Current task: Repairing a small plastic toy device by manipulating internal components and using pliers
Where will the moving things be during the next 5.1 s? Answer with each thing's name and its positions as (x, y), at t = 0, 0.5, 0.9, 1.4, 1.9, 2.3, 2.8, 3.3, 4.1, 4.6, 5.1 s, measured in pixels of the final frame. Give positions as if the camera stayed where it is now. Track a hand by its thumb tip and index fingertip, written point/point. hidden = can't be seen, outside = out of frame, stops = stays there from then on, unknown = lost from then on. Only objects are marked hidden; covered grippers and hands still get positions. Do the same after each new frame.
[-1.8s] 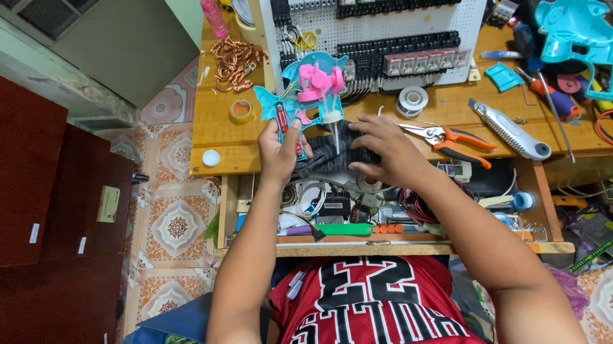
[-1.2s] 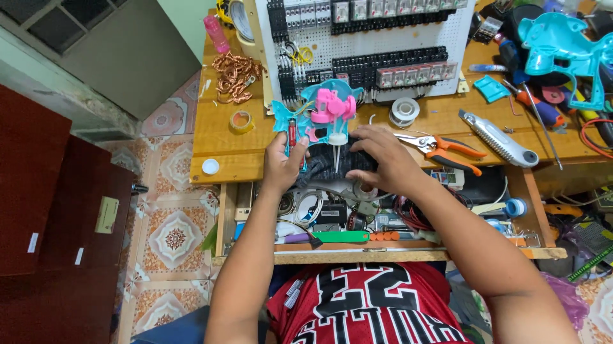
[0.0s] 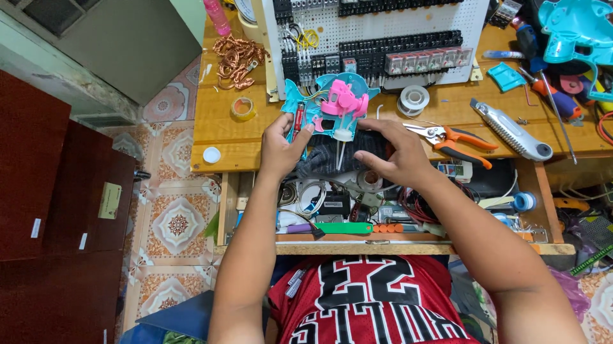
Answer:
turquoise toy shell with pink mechanism: (332, 108) (338, 111) (336, 110) (336, 112) (342, 110) (343, 108) (344, 110) (346, 111) (349, 107) stops
orange-handled pliers: (446, 140) (446, 140) (446, 140) (446, 140) (448, 139) (467, 128) (435, 152) (380, 142) (374, 118) (368, 122) (371, 123)
left hand: (312, 126)/(306, 128) (317, 127)/(305, 128) (315, 128)/(303, 127) (303, 117)/(289, 110) (348, 113)/(344, 80) (349, 114)/(347, 79) (332, 132)/(351, 88) (329, 143)/(352, 90) (326, 139)/(350, 89) (323, 130)/(346, 90) (324, 123)/(347, 89)
right hand: (357, 155)/(360, 121) (362, 146)/(361, 132) (364, 143)/(364, 132) (429, 122)/(435, 105) (454, 167)/(448, 129) (480, 157)/(466, 124) (428, 177)/(417, 168) (385, 167)/(364, 160) (385, 142)/(365, 153) (382, 148)/(360, 153) (387, 144)/(367, 154)

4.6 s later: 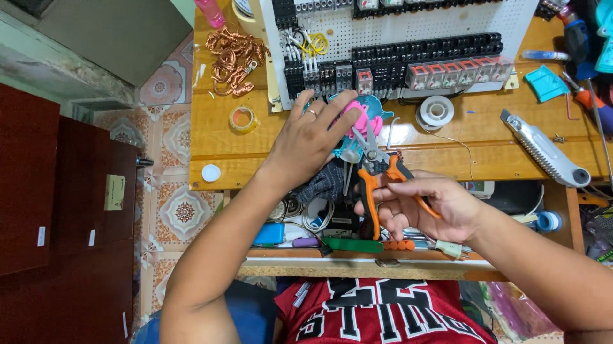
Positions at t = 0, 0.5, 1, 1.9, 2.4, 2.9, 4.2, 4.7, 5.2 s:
turquoise toy shell with pink mechanism: (355, 125) (355, 125) (355, 124) (353, 127) (351, 129) (347, 126) (344, 136) stops
orange-handled pliers: (381, 169) (386, 170) (389, 169) (391, 184) (482, 149) (495, 154) stops
left hand: (329, 148)/(356, 110) (331, 142)/(358, 111) (335, 132)/(359, 110) (332, 129)/(355, 114) (328, 153)/(348, 110) (331, 157)/(342, 104) (331, 153)/(338, 90) (337, 155)/(337, 92) (337, 157)/(339, 95)
right hand: (395, 186)/(371, 190) (401, 181)/(379, 192) (404, 173)/(385, 186) (406, 201)/(379, 196) (478, 164)/(491, 159) (402, 152)/(399, 128) (338, 116)/(343, 106) (352, 109)/(348, 103) (353, 119)/(334, 104)

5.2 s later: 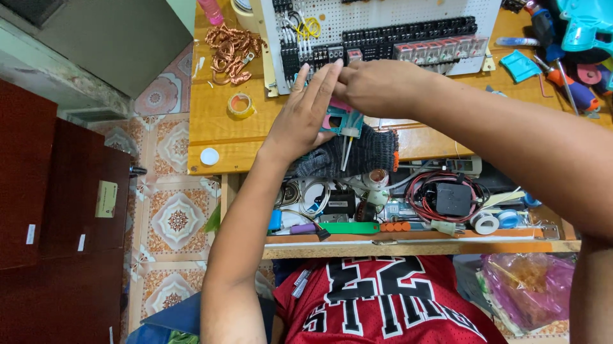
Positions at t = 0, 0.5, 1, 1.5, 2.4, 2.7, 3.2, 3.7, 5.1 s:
turquoise toy shell with pink mechanism: (340, 115) (350, 104) stops
small pink round cap: hidden (405, 87) (417, 119) (413, 124) (412, 125) (412, 125) (413, 125) hidden hidden
left hand: (335, 137)/(337, 68) (338, 137)/(347, 80) (333, 133)/(353, 97) (333, 132)/(357, 97) (333, 133)/(357, 98) (333, 133)/(358, 99) (335, 131)/(358, 105) stops
right hand: (350, 99)/(331, 85) (388, 97)/(394, 84) (407, 124)/(409, 117) (403, 129)/(404, 124) (403, 130)/(403, 125) (403, 130)/(402, 125) (404, 130)/(403, 125) (398, 120)/(398, 110) (365, 89)/(366, 89)

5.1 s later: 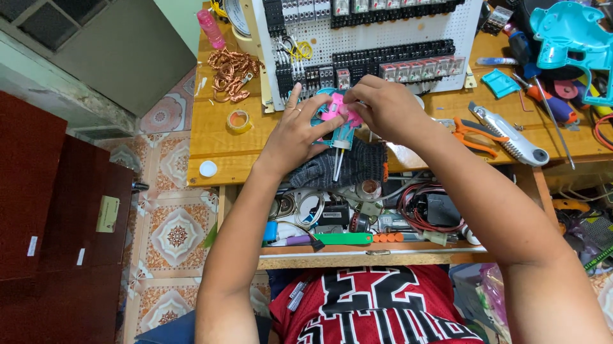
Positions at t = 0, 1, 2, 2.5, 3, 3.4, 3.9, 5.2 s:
white tape roll: (472, 234) (472, 234) (472, 234) (475, 236) (495, 209) (483, 193) stops
right hand: (350, 105)/(351, 105) outside (571, 201)/(581, 196) (486, 235)/(481, 225) (502, 206)/(502, 200) (487, 188)/(492, 186) (526, 213)/(508, 202) (466, 247)/(451, 240)

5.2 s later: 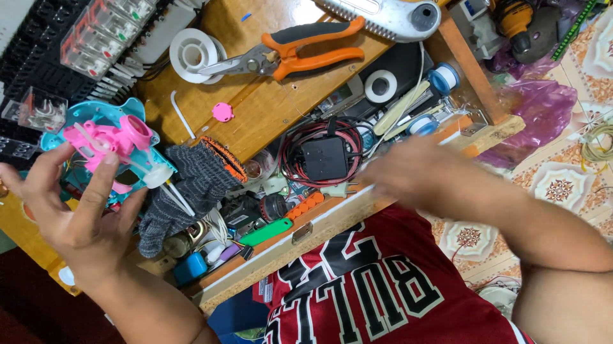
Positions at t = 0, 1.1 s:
flat cream-colored sticks: (401, 108) (404, 137)
right hand: (379, 186)/(363, 180) (425, 142)/(416, 117)

